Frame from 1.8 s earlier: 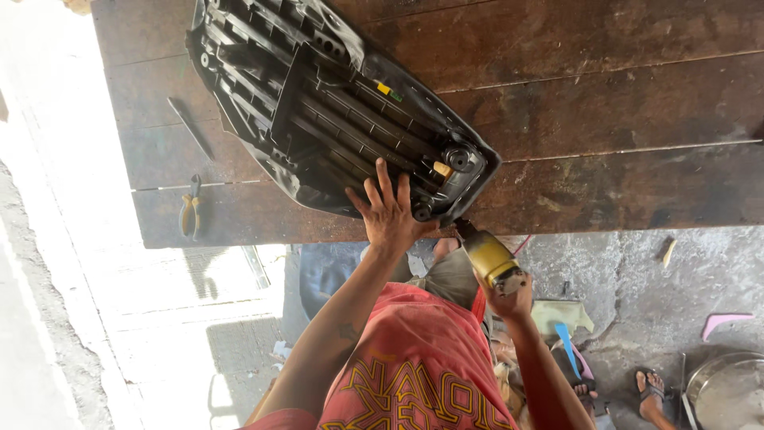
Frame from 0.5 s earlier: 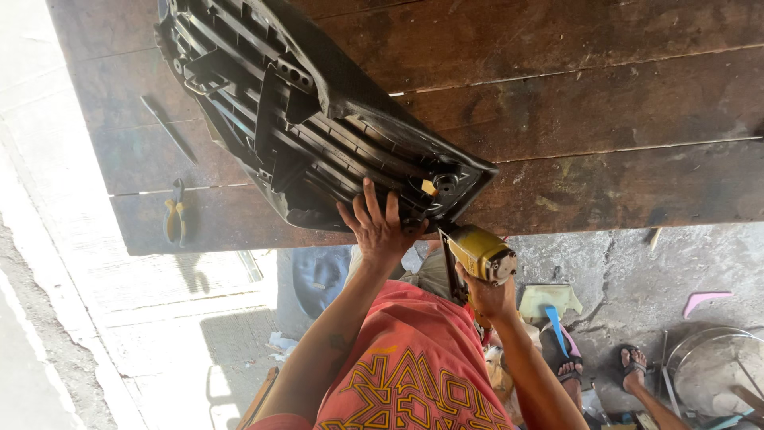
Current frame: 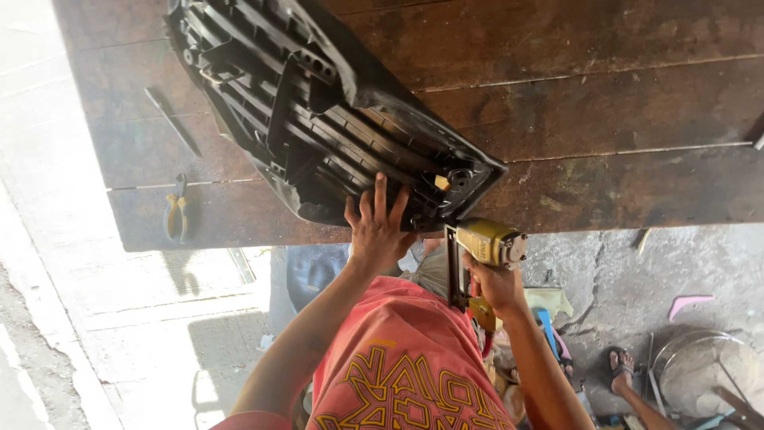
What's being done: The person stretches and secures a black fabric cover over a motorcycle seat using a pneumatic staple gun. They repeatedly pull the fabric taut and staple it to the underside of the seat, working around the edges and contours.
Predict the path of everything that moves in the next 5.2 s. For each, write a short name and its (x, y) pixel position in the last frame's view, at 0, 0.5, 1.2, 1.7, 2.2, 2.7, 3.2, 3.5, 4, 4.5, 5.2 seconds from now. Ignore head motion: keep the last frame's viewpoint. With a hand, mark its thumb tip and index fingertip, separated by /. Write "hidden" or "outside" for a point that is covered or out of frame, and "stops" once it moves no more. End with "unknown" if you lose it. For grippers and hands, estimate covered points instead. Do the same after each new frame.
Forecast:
black motorcycle seat with cover: (322, 107) (325, 115) (324, 108) (324, 101) (321, 103) (324, 106) (327, 106) (325, 105) (325, 105) (349, 88) (329, 86)
yellow pneumatic staple gun: (483, 257) (476, 260) (465, 271) (465, 266) (450, 282) (437, 275) (438, 274) (437, 269) (436, 272) (550, 289) (574, 176)
left hand: (418, 236)/(406, 189) (383, 219)/(414, 194) (388, 213)/(418, 188) (389, 209)/(418, 183) (383, 218)/(415, 193) (381, 210)/(418, 192) (384, 209)/(421, 191) (384, 208)/(420, 190) (382, 207)/(420, 188) (347, 199)/(373, 172) (322, 193)/(310, 163)
right hand: (465, 255)/(468, 261) (458, 257)/(461, 260) (452, 265)/(452, 266) (447, 263)/(451, 275) (434, 286)/(438, 295) (420, 277)/(421, 287) (422, 276)/(423, 283) (421, 271)/(421, 283) (421, 274)/(428, 278) (538, 298)/(540, 311) (545, 202)/(586, 162)

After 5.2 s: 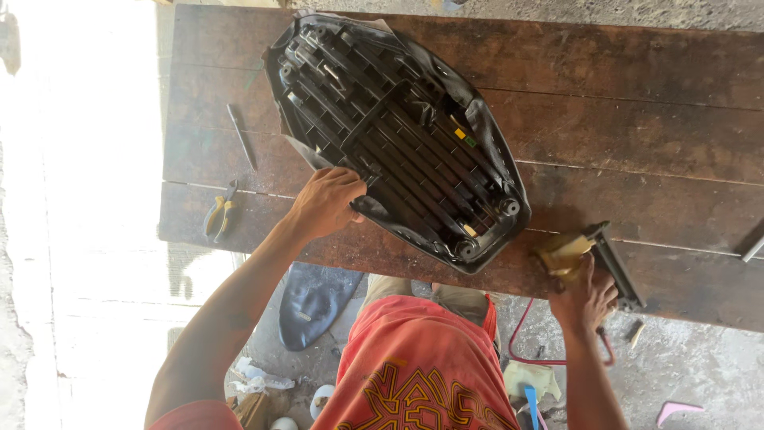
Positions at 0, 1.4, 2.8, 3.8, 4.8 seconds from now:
black motorcycle seat with cover: (394, 137) (423, 204) (431, 195) (389, 188) (404, 181)
yellow pneumatic staple gun: (585, 260) (579, 279) stops
left hand: (363, 224)/(361, 195) (452, 165)/(438, 141) (450, 157)/(454, 120) (456, 146)/(468, 124) (457, 126)/(459, 115)
right hand: (553, 280)/(594, 252) (446, 172)/(442, 149) (456, 158)/(468, 139) (485, 130)/(486, 123) (487, 120)/(484, 122)

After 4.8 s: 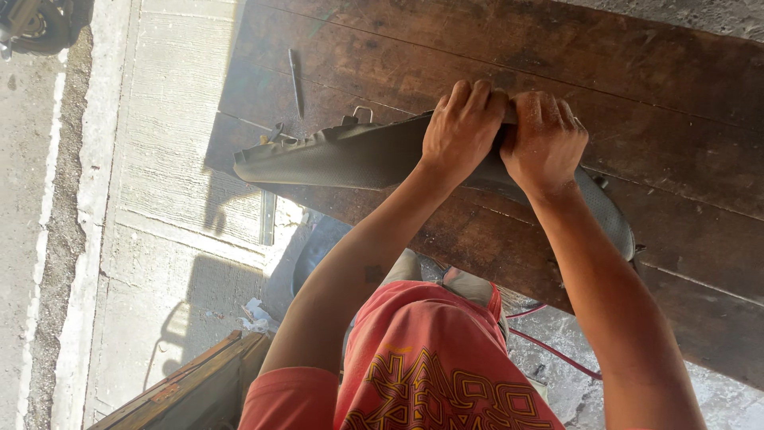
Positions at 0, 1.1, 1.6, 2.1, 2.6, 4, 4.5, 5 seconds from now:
black motorcycle seat with cover: (424, 155) (462, 163) (458, 162) (432, 163) (434, 160) (439, 153) (444, 174) (464, 153)
left hand: (491, 110)/(495, 98) (492, 95)/(489, 100) (490, 98)/(495, 80) (527, 138)/(506, 103) (525, 124)/(505, 107) (526, 98)/(499, 99) (531, 123)/(501, 120) (522, 213)/(509, 199)
right hand: (523, 108)/(519, 109) (498, 95)/(515, 103) (496, 107)/(510, 116) (504, 112)/(503, 117) (508, 112)/(505, 122) (437, 221)/(438, 185) (444, 222)/(442, 181) (499, 213)/(494, 204)

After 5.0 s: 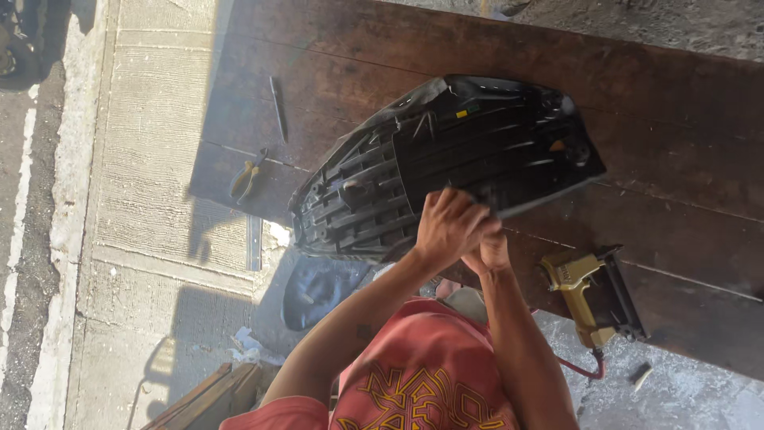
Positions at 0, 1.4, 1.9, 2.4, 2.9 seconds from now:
black motorcycle seat with cover: (442, 167) (441, 191) stops
left hand: (499, 223)/(486, 210) (475, 264)/(479, 251) (476, 260)/(480, 253) (478, 260)/(476, 246) (479, 270)/(475, 258)
right hand: (480, 222)/(475, 214) (488, 269)/(478, 259) (483, 272)/(476, 270) (489, 283)/(485, 280) (538, 299)/(592, 275)

